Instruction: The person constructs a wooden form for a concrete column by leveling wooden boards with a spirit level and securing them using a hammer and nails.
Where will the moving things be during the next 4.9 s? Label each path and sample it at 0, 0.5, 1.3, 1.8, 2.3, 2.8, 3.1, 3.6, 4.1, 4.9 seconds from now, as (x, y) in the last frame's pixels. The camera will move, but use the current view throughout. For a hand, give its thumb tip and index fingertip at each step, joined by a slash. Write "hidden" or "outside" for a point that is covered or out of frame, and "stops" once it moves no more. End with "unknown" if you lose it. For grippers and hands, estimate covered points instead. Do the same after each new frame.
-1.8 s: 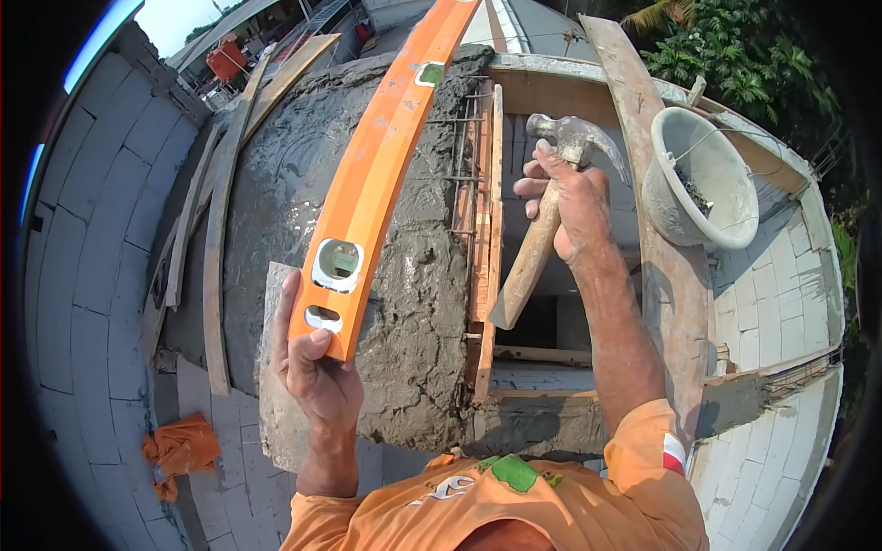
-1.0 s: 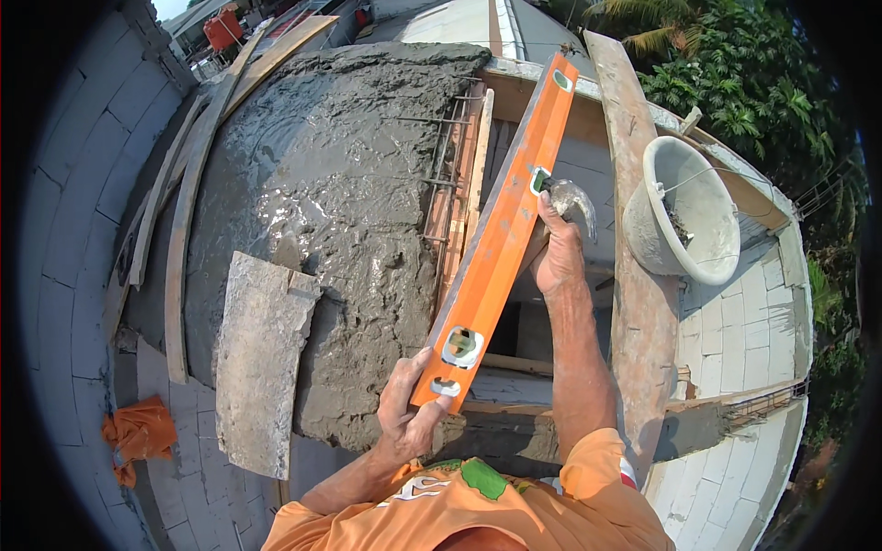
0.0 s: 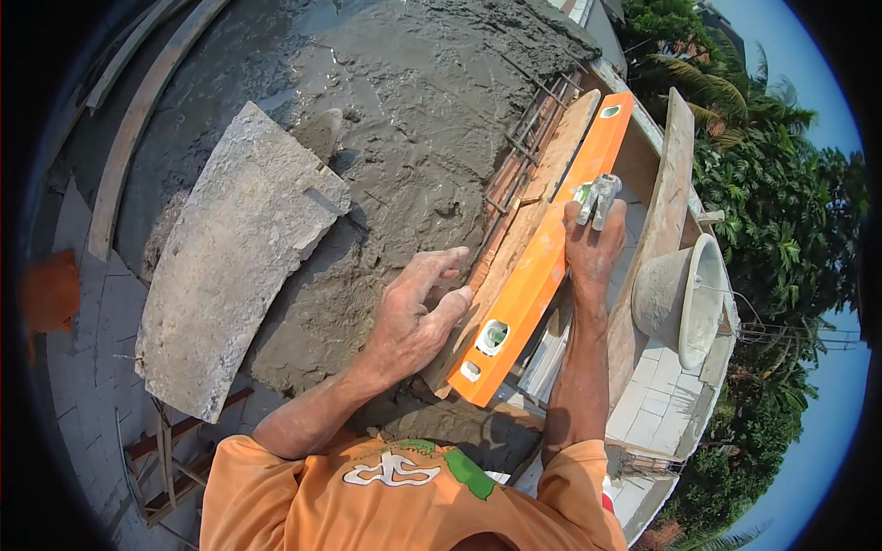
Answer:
orange spirit level: (554, 241) (561, 225) (555, 221) (537, 235) (560, 208) (550, 187) (544, 183) (541, 186) (535, 184) (528, 187)
claw hammer with wooden handle: (595, 214) (593, 208) (583, 206) (559, 199) (584, 213) (572, 125) (569, 131) (560, 127) (557, 127) (551, 132)
left hand: (463, 290)/(461, 249) (509, 358)/(492, 293) (519, 372)/(506, 292) (561, 281)/(549, 211) (545, 271)/(545, 218) (541, 274)/(528, 221) (546, 270)/(523, 215) (548, 272)/(519, 213) (543, 273)/(515, 216) (537, 271)/(510, 214)
right hand: (575, 200)/(596, 206) (566, 197)/(587, 206) (565, 192)/(586, 202) (556, 196)/(575, 191) (599, 173)/(598, 182) (583, 101)/(573, 95) (588, 104)/(577, 95) (580, 103)/(568, 95) (578, 103)/(566, 97) (575, 104)/(567, 103)

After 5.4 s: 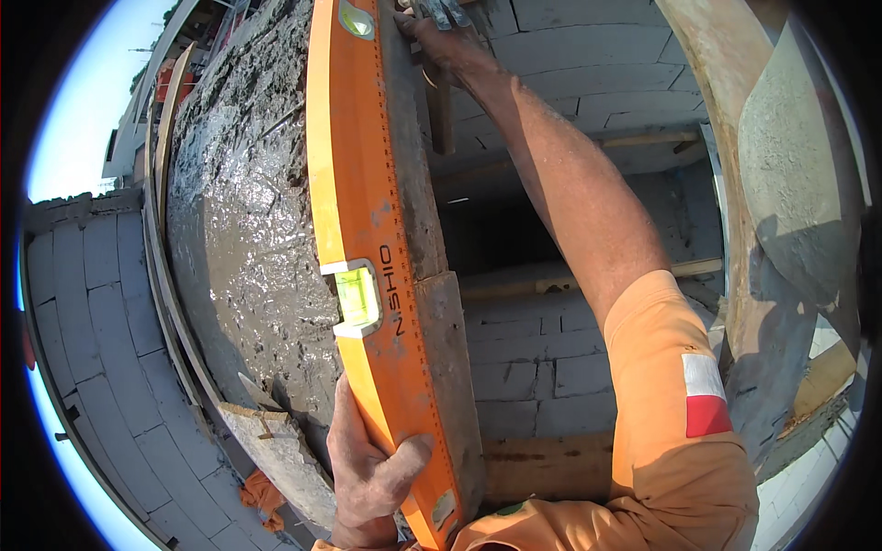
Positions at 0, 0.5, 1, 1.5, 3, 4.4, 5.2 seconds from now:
orange spirit level: (369, 287) (368, 291) (386, 285) (384, 280) (378, 284) (183, 475) (182, 481)
claw hammer with wooden handle: (437, 62) (437, 78) (452, 91) (467, 71) (458, 95) (477, 77) (503, 65)
short wooden board with a nail: (415, 158) (415, 158) (415, 158) (415, 158) (415, 158) (376, 125) (420, 102)
left hand: (423, 438)/(381, 350) (422, 440)/(383, 344) (426, 423)/(370, 331) (433, 417)/(373, 328) (426, 426)/(379, 329) (229, 535)/(212, 485) (228, 528)/(202, 488)
right hand: (390, 17)/(397, 18) (406, 30)/(406, 36) (406, 54)/(418, 65) (421, 69)/(424, 61) (410, 72)/(408, 62) (414, 74)/(399, 84) (438, 56)/(442, 56)

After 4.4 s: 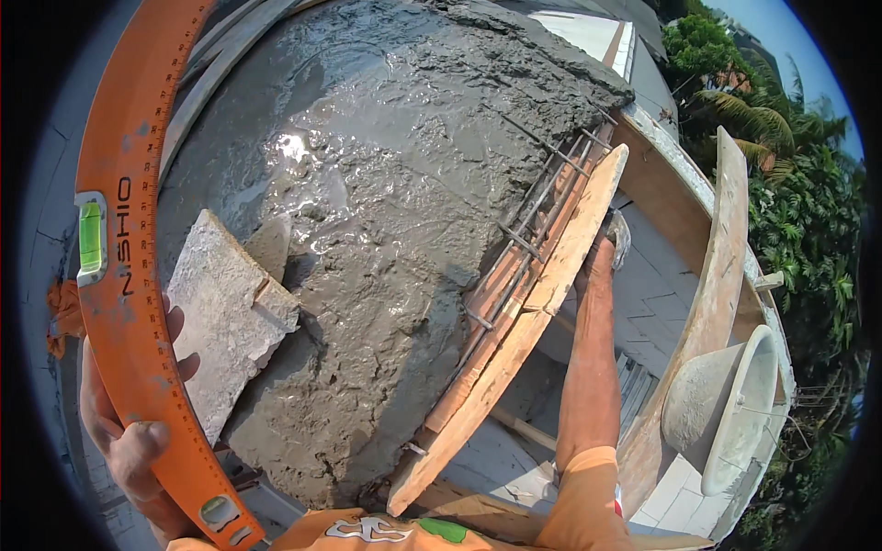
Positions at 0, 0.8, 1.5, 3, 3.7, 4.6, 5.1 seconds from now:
orange spirit level: (117, 241) (80, 237) (390, 284) (524, 324) (533, 326) (400, 270) (364, 285)
claw hammer with wooden handle: (613, 248) (615, 248) (586, 250) (572, 248) (581, 242) (597, 242) (612, 243)
left hand: (152, 412)/(124, 290) (103, 374)/(85, 271) (341, 467)/(345, 335) (479, 417)/(488, 338) (490, 419)/(495, 339) (373, 425)/(370, 319) (344, 424)/(340, 329)
right hand: (597, 214)/(576, 200) (603, 213)/(592, 206) (595, 204)/(601, 194) (585, 207)/(578, 203) (576, 205)/(578, 190) (596, 198)/(590, 197) (591, 204)/(588, 200)

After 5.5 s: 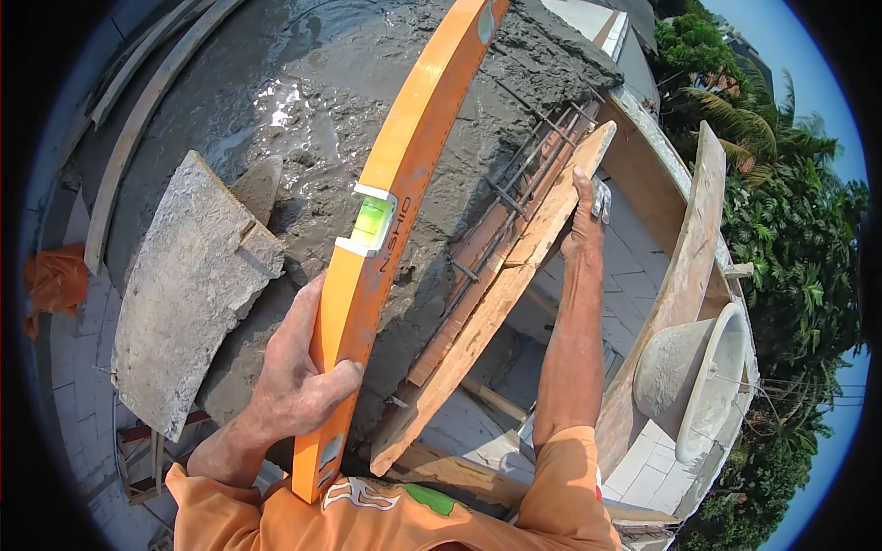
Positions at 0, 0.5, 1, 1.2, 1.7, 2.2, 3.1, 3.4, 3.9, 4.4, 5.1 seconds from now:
orange spirit level: (378, 227) (383, 227) (400, 230) (409, 231) (369, 227) (178, 196) (171, 208) (174, 215) (185, 219) (194, 216) (171, 243)
claw hammer with wooden handle: (597, 209) (600, 215) (562, 234) (567, 232) (632, 254) (584, 270) (555, 256) (570, 260) (589, 305) (611, 333) (588, 369)
short wooden board with a nail: (562, 196) (563, 202) (558, 192) (559, 194) (633, 215) (585, 234) (558, 214) (577, 219) (583, 265) (592, 288) (576, 332)
left hand: (345, 366)/(343, 270) (347, 365)/(347, 267) (363, 366)/(363, 271) (374, 366)/(371, 272) (341, 364)/(335, 266) (175, 334)/(153, 245) (162, 289)/(144, 233) (173, 289)/(145, 230) (150, 278)/(134, 223) (304, 371)/(280, 146) (184, 256)/(164, 210)
right hand: (576, 171)/(577, 170) (582, 172)/(579, 173) (567, 174)/(568, 183) (567, 177)/(565, 180) (645, 195)/(640, 194) (605, 214)/(589, 215) (577, 197)/(557, 192) (595, 200)/(579, 202) (601, 245)/(593, 243) (616, 274)/(607, 263) (577, 311)/(577, 298)

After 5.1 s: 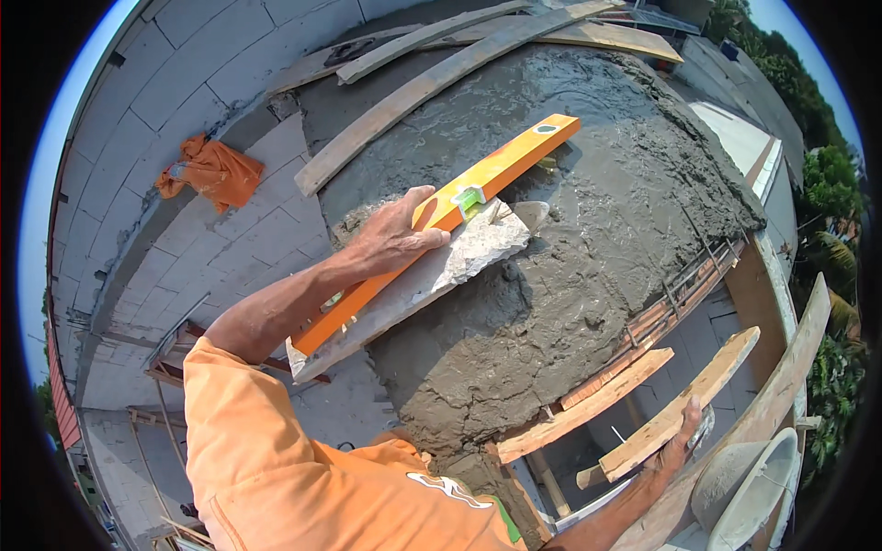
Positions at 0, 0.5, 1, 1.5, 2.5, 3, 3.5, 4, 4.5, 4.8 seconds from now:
orange spirit level: (444, 214) (391, 137) (393, 126) (420, 122) stops
claw hammer with wooden handle: (682, 438) (672, 449) (659, 456) (677, 457) (687, 427) (653, 508) outside outside outside outside
short wooden board with a nail: (685, 406) (672, 417) (659, 421) (675, 423) (713, 318) (725, 363) (669, 498) (654, 494) stops
left hand: (447, 229)/(427, 186) (418, 117)/(393, 103) (426, 117)/(402, 109) (421, 99)/(389, 81) (766, 295)/(759, 292) (778, 329)/(779, 334) (708, 471)/(718, 465) (690, 468)/(701, 463) stops
right hand: (693, 386)/(692, 383) (677, 396)/(677, 394) (661, 420)/(661, 418) (691, 414)/(681, 414) (726, 395)/(709, 394) (687, 493)/(669, 477) outside outside outside outside

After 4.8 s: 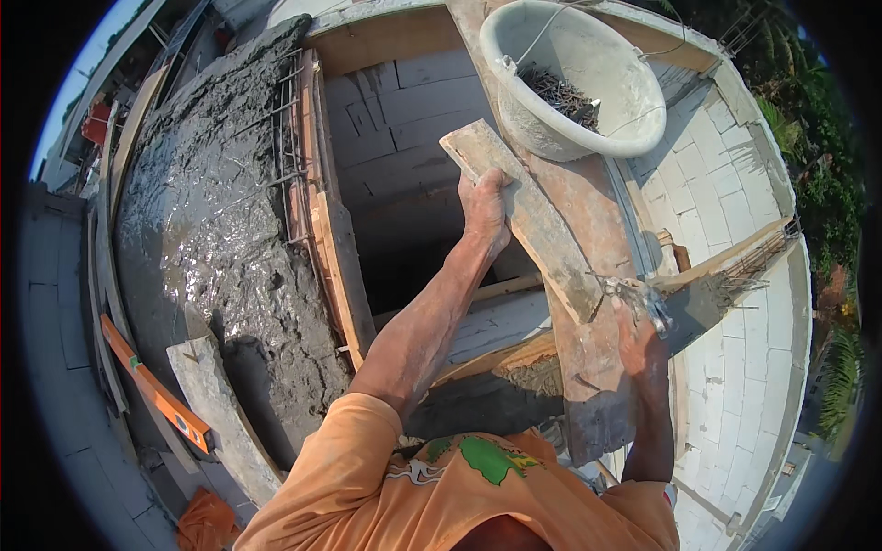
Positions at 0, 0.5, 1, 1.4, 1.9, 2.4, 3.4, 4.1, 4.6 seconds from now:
claw hammer with wooden handle: (638, 314) (513, 339) (457, 271) (458, 273) (447, 250) (446, 241) (413, 199) (424, 205) (426, 200)
short wooden board with a nail: (526, 218) (348, 123) (341, 137) (348, 141) (351, 144) (354, 144) (347, 145) (320, 147) (320, 142)
left hand: (509, 173)/(511, 150) (346, 52)/(345, 53) (344, 77)/(336, 80) (336, 87)/(327, 93) (338, 83)/(328, 84) (339, 83)/(310, 55) (332, 80)/(320, 69) (327, 87)/(316, 76) (326, 88)/(315, 71)
right hand: (624, 313)/(627, 297) (503, 302)/(503, 297) (456, 216)/(452, 225) (453, 222)/(451, 230) (436, 206)/(439, 214) (437, 204)/(440, 211) (406, 154)/(407, 174) (416, 162)/(414, 174) (416, 157)/(414, 168)

